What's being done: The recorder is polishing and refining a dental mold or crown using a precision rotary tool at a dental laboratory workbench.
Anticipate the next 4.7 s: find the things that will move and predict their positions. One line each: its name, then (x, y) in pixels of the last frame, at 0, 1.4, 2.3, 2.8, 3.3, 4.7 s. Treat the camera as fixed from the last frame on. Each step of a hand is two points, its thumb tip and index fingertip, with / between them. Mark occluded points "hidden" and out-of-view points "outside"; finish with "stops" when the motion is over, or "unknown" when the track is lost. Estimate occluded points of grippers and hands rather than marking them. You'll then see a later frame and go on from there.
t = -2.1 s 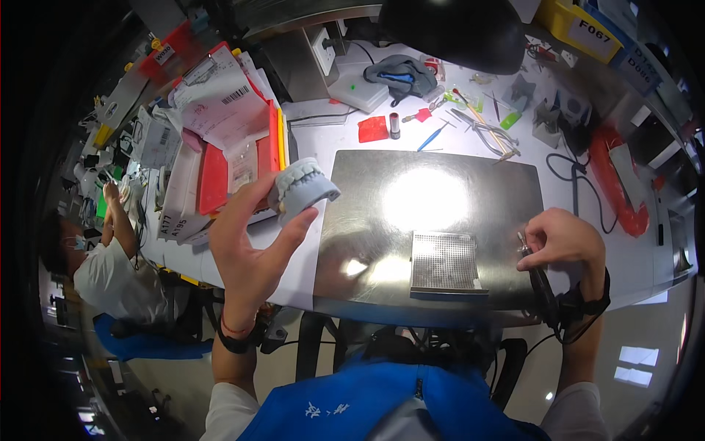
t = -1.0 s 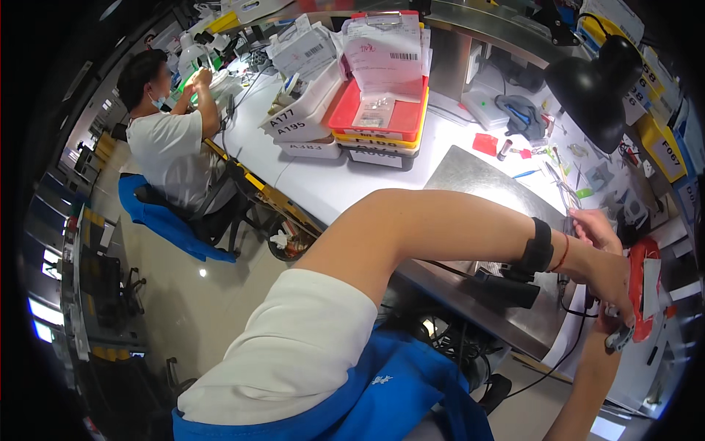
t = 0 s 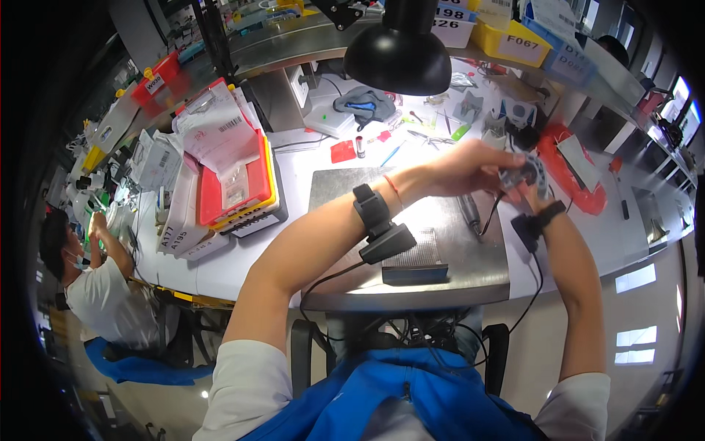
gray dental model with implant post: (531, 175) (382, 231) (377, 205) (382, 196) (382, 196) hidden
gray opposing dental arch model: (510, 176) (367, 213) (371, 192) (386, 181) (398, 175) (392, 181)
red articulating paper: (343, 151) (343, 151) (343, 151) (354, 145) (364, 167) (365, 196)
left hand: (530, 160)/(534, 181) (375, 251)/(351, 194) (368, 215)/(367, 187) (353, 156)/(348, 143) (355, 170)/(357, 164) (362, 197)/(362, 184)
right hand: (514, 193)/(531, 192) (394, 236)/(372, 191) (392, 202)/(377, 181) (399, 191)/(394, 179) (414, 182)/(412, 169) (400, 192)/(391, 173)

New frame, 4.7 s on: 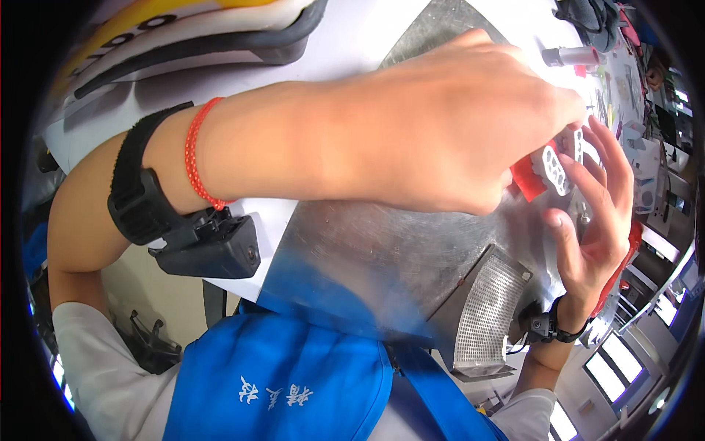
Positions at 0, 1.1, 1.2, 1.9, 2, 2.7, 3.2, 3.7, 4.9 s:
gray opposing dental arch model: (559, 165) (547, 161) (547, 163) (545, 168) (543, 163) (551, 169) (540, 162) (541, 167) (610, 140)
red articulating paper: (529, 176) (531, 175) (530, 176) (525, 179) (524, 175) (534, 180) (523, 172) (529, 179) (531, 1)
left hand: (510, 156)/(540, 140) (528, 141)/(513, 125) (529, 140)/(517, 125) (501, 131)/(498, 116) (500, 133)/(498, 118) (510, 145)/(519, 133) (503, 137)/(516, 126) (506, 149)/(527, 141) (538, 27)/(511, 49)
right hand: (555, 201)/(568, 152) (565, 201)/(563, 157) (564, 204)/(560, 157) (560, 201)/(554, 151) (557, 199)/(551, 151) (561, 202)/(555, 155) (565, 200)/(554, 154) (561, 205)/(552, 156) (616, 176)/(623, 151)

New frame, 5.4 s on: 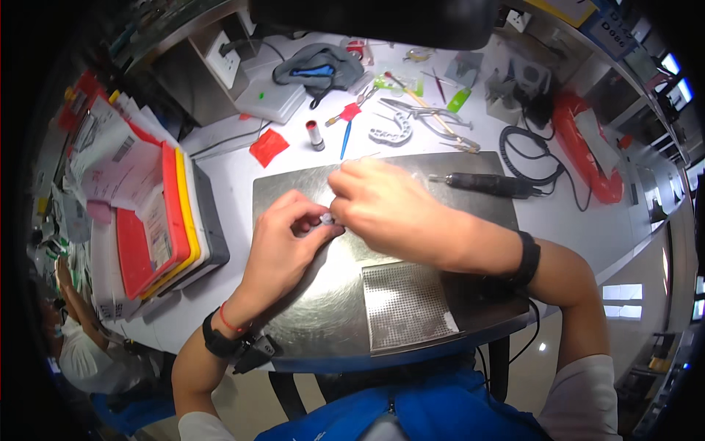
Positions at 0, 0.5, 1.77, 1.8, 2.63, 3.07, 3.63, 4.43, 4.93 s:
gray dental model with implant post: (327, 219) (332, 187) stops
black rotary handpiece: (487, 184) (487, 184) (554, 201) (558, 195) (419, 216) (413, 221) (420, 220) (418, 223) (413, 224)
small ivory dental crown: hidden (358, 196) (403, 229) (402, 229) (391, 231) (391, 233) stops
left hand: (336, 231)/(328, 216) (316, 210)/(303, 177) (383, 216)/(407, 243) (388, 215)/(414, 244) (375, 215)/(403, 242) (377, 215)/(402, 247) unknown
right hand: (348, 218)/(353, 212) (368, 211)/(358, 188) (538, 178)/(545, 190) (561, 177)/(561, 189) (429, 214)/(431, 199) (422, 222)/(428, 202) (427, 217)/(433, 200) (424, 229)/(430, 209) (419, 228)/(429, 210)

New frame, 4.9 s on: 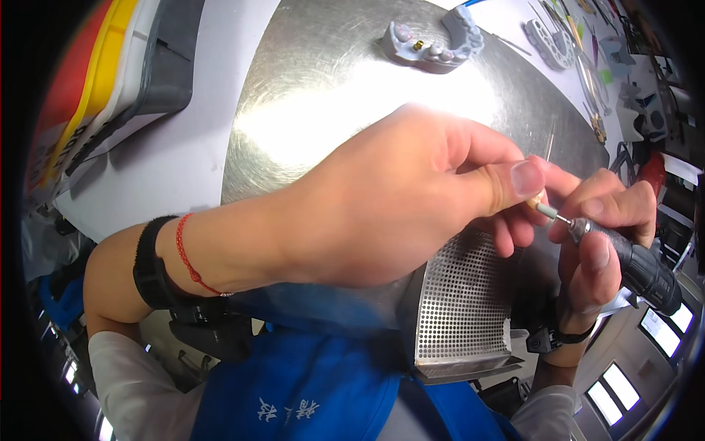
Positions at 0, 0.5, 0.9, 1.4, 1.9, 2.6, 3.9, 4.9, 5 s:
small ivory dental crown: (535, 200) (536, 202) (536, 203) (535, 205) (538, 207) (537, 215) stops
left hand: (543, 171)/(537, 212) (543, 172)/(537, 215) (544, 178)/(531, 220) (546, 178)/(533, 217) (543, 183)/(526, 225) (545, 189)/(525, 226) (545, 186)/(530, 221) stops
right hand: (599, 241)/(591, 204) (598, 243)/(592, 206) (597, 248)/(592, 206) (599, 242)/(592, 205) (596, 250)/(597, 207) (598, 246)/(597, 205) (595, 257)/(592, 209) (609, 235)/(599, 199) (606, 243)/(598, 206)

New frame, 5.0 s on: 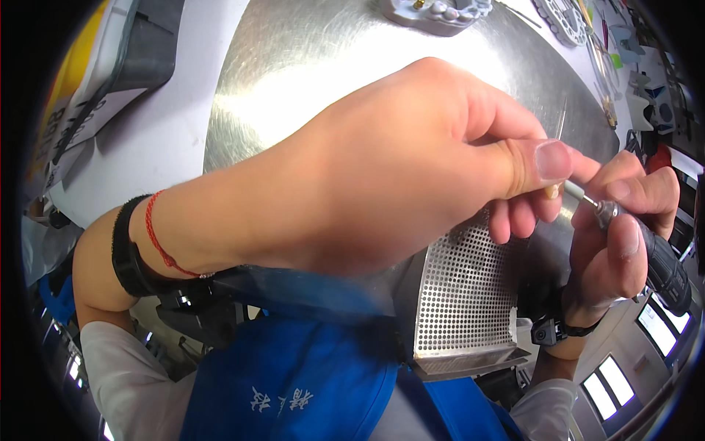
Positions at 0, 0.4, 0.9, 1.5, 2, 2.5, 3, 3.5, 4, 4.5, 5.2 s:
black rotary handpiece: (658, 259) (659, 264) (652, 269) (647, 272) (648, 271) (645, 278) (651, 275) (654, 272) (655, 276) (651, 280) (649, 280)
left hand: (566, 156)/(545, 198) (565, 157)/(547, 197) (561, 157)/(548, 190) (559, 159)/(545, 193) (560, 161)/(542, 195) (561, 162)/(541, 200) (559, 162)/(540, 199) (560, 168)/(542, 200) (563, 166)/(542, 202) (570, 169)/(557, 188) (567, 167)/(558, 185)
right hand: (626, 227)/(614, 187) (625, 223)/(615, 188) (614, 239)/(613, 191) (608, 244)/(608, 195) (606, 249)/(608, 196) (602, 249)/(608, 196) (609, 246)/(611, 196) (619, 241)/(615, 196) (620, 242)/(613, 197) (615, 250)/(611, 203) (611, 247)/(609, 198)

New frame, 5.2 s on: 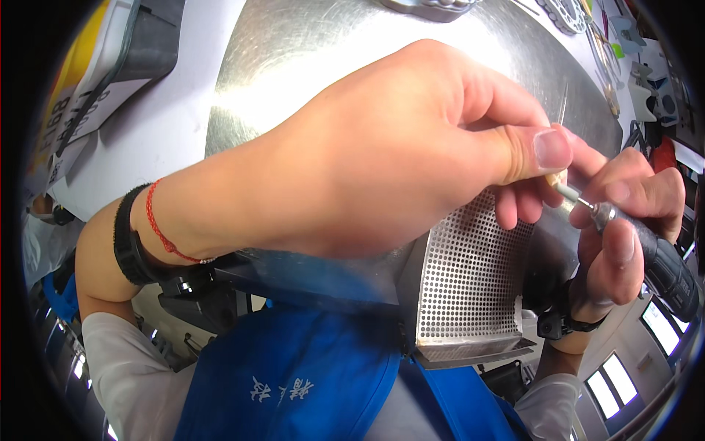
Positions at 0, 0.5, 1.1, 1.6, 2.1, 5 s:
gray dental model with implant post: (431, 8) (431, 8) (431, 8) (431, 8) hidden outside
gray opposing dental arch model: (563, 13) (563, 13) (563, 13) (563, 13) (563, 13) outside
black rotary handpiece: (658, 261) (656, 259) (665, 251) (588, 198) stops
small ivory dental crown: (555, 178) (550, 179) (556, 152) hidden hidden outside
left hand: (570, 149)/(562, 171) (566, 151)/(555, 175) (565, 147)/(550, 170) (545, 123)/(543, 120) (530, 25)/(543, 35) (487, 15)/outside
right hand: (618, 232)/(614, 183) (622, 227)/(616, 182) (622, 164)/(628, 149) (602, 163)/(599, 126) (651, 294)/(658, 272) (590, 43)/outside

